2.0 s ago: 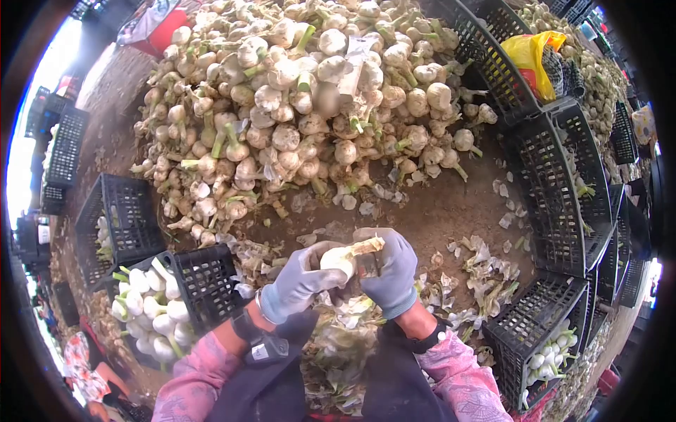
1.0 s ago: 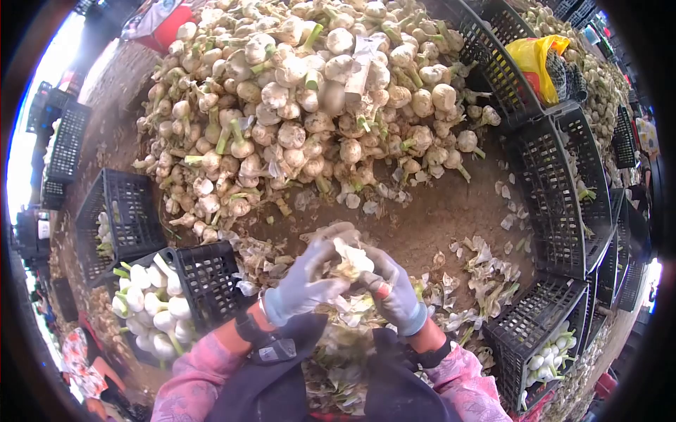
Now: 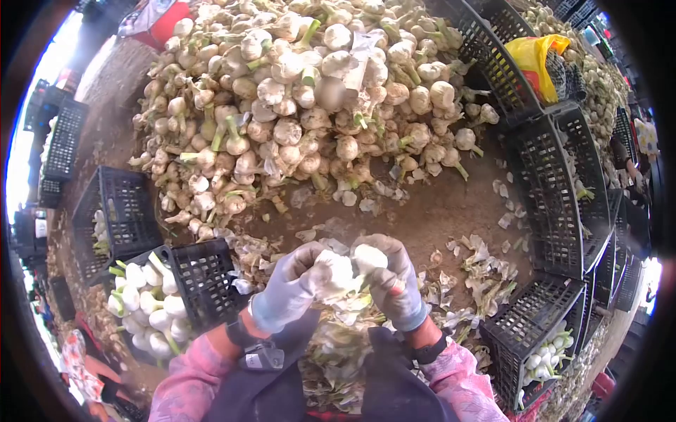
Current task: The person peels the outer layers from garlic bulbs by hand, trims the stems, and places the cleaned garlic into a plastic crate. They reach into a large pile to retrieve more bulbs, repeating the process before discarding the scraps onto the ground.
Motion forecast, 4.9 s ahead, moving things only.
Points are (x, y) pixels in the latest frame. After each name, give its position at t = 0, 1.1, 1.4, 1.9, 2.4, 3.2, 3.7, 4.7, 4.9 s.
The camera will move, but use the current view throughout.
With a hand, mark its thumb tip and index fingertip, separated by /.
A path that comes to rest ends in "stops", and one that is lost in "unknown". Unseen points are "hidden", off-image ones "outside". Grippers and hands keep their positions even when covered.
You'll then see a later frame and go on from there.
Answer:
garlic bulb with stem: (370, 258) (385, 267) (561, 327) hidden hidden hidden hidden hidden hidden
garlic bulb with stem: hidden hidden hidden hidden (335, 232) (351, 286) (354, 267) (385, 243) (446, 254)
left hand: (327, 269)/(335, 263) (315, 235)/(317, 242) (327, 238)/(320, 237) (345, 249)/(342, 240) (349, 246)/(339, 214) (343, 276)/(363, 263) (337, 255)/(343, 256) (313, 269)/(318, 258) (293, 261)/(294, 254)
right hand: (378, 274)/(373, 237) (417, 274)/(382, 248) (557, 315)/(556, 314) (378, 188)/(380, 172) (377, 219)/(368, 214) (364, 254)/(363, 234) (374, 262)/(368, 244) (415, 236)/(400, 229) (462, 253)/(454, 244)

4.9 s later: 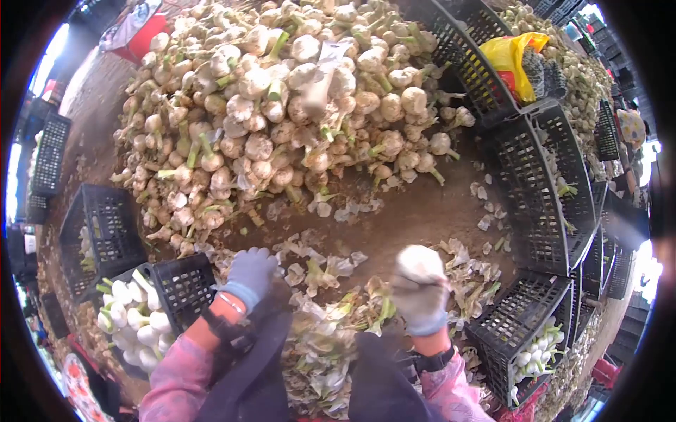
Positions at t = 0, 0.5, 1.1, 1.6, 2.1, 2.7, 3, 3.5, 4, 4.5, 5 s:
garlic bulb with stem: (426, 162) (443, 167) (320, 256) (322, 267) (320, 284) (326, 280) (363, 254) (573, 361) hidden hidden hidden
garlic bulb with stem: hidden hidden hidden hidden hidden hidden hidden hidden (366, 215) (321, 261) (318, 265)
left hand: (270, 274)/(270, 267) (310, 278)/(314, 250) (337, 276)/(325, 237) (339, 286)/(328, 244) (316, 288)/(335, 272) (313, 284)/(313, 269) (318, 320)/(327, 308) (311, 307)/(310, 293) (341, 275)/(326, 227) (337, 277)/(322, 236) (335, 284)/(318, 238)
right hand: (435, 262)/(426, 254) (433, 178)/(443, 166) (360, 252)/(358, 232) (339, 272)/(335, 257) (348, 255)/(349, 237) (351, 263)/(340, 256) (397, 242)/(383, 236) (517, 243)/(511, 250) (377, 203)/(370, 198) (337, 259)/(325, 249) (338, 262)/(325, 250)

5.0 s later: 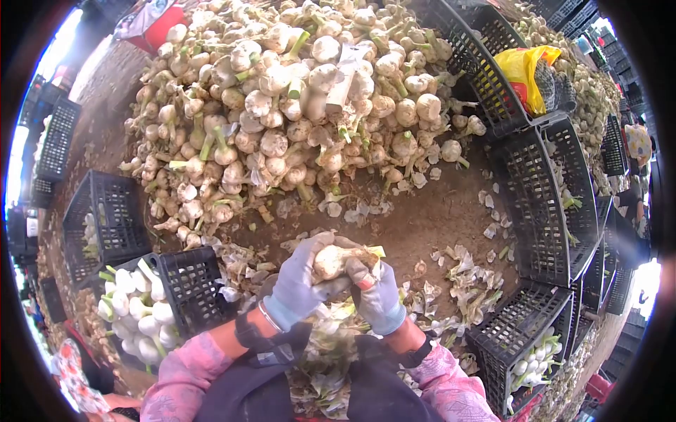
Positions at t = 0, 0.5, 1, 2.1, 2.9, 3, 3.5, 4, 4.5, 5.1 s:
garlic bulb with stem: (331, 263) (333, 272) (338, 306) (299, 258) (307, 264) (303, 266) (298, 268) (267, 263) (217, 250) (105, 293)
left hand: (346, 282)/(332, 236) (347, 287)/(335, 242) (329, 308)/(356, 305) (277, 264)/(278, 247) (294, 280)/(300, 269) (298, 284)/(303, 274) (290, 280)/(296, 277) (239, 242)/(250, 245) (199, 230)/(207, 232) (78, 288)/(82, 280)
right hand: (351, 261)/(338, 248) (352, 271)/(349, 247) (362, 246)/(362, 219) (367, 263)/(375, 247) (334, 274)/(336, 253) (320, 273)/(323, 250) (313, 280)/(323, 263) (321, 288)/(316, 267) (274, 308)/(267, 297) (284, 300)/(273, 287)

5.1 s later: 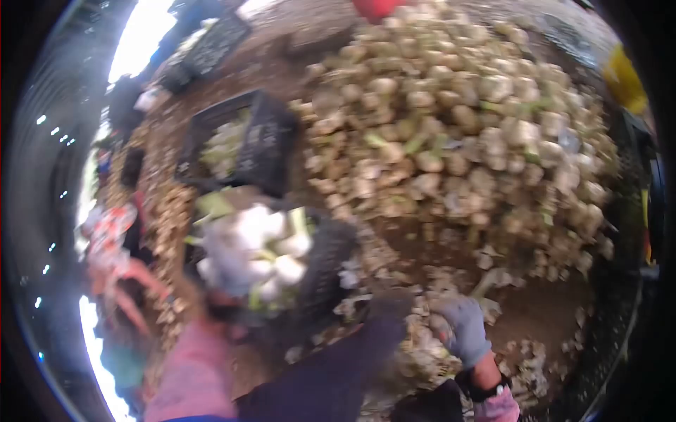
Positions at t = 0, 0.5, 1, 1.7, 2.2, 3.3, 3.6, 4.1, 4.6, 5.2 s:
garlic bulb with stem: hidden hidden (480, 277) (488, 304) (458, 358) (519, 317) (516, 328) (512, 336) (513, 325) (179, 207)
left hand: (213, 202)/(222, 195) (199, 221)/(181, 207) (489, 291)/(491, 255) (488, 311)/(502, 281) (480, 336)/(480, 336) (454, 382)/(455, 374) (489, 344)/(498, 329) (486, 347)/(500, 341) (435, 303)/(450, 292) (181, 202)/(170, 195)
right hand: (431, 325)/(432, 310) (499, 241)/(526, 218) (470, 305)/(491, 288) (495, 313)/(491, 294) (484, 316)/(499, 298) (542, 326)/(536, 315) (526, 340)/(530, 330) (523, 354)/(522, 339) (541, 332)/(531, 322) (488, 258)/(504, 236)

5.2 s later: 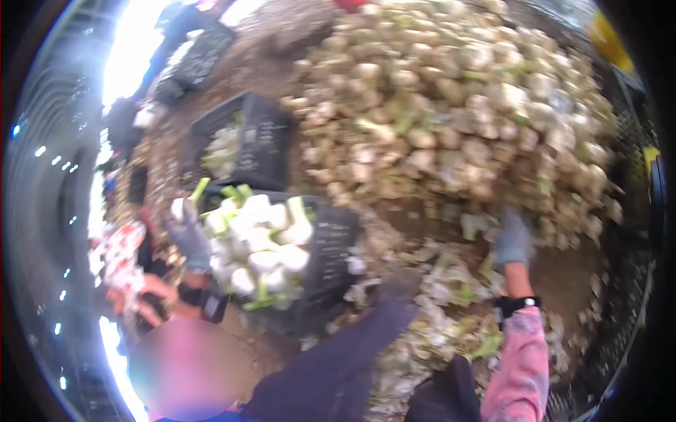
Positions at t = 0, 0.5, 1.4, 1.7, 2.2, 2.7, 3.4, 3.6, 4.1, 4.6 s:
garlic bulb with stem: hidden (446, 267) (473, 285) (465, 313) (468, 292) (508, 282) (484, 271) (490, 273) (202, 215) hidden
left hand: (183, 205)/(171, 201) (275, 232)/(265, 194) (481, 302)/(485, 267) (460, 317)/(481, 305) (465, 288)/(474, 275) (448, 329)/(461, 323) (452, 285)/(465, 279) (419, 235)/(422, 228) (205, 204)/(202, 196) (198, 223)/(193, 200)
right hand: (492, 230)/(506, 206) (479, 284)/(478, 269) (487, 300)/(493, 284) (482, 296)/(490, 274) (482, 312)/(488, 291) (538, 280)/(524, 271) (511, 279)/(493, 289) (518, 278)/(501, 287) (474, 227)/(486, 215) (468, 213)/(482, 208)

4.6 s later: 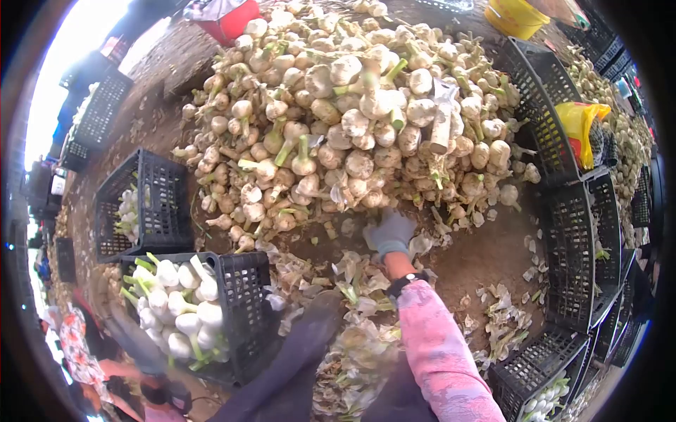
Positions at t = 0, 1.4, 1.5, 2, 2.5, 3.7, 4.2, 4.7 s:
garlic bulb with stem: hidden (396, 293) (395, 293) (403, 284) (386, 309) (433, 295) (436, 303) (454, 294)
left hand: (117, 305)/(108, 284) (401, 312)/(401, 270) (403, 313)/(403, 272) (402, 299)/(395, 273) (406, 322)/(406, 280) (396, 328)/(395, 291) (402, 328)/(415, 320) (376, 347)/(384, 340)
right hand: (369, 224)/(384, 215) (416, 295)/(408, 288) (414, 297)/(410, 290) (423, 291)/(422, 282) (412, 291)/(414, 276) (464, 299)/(452, 282) (466, 295)/(453, 283) (478, 293)/(468, 287)

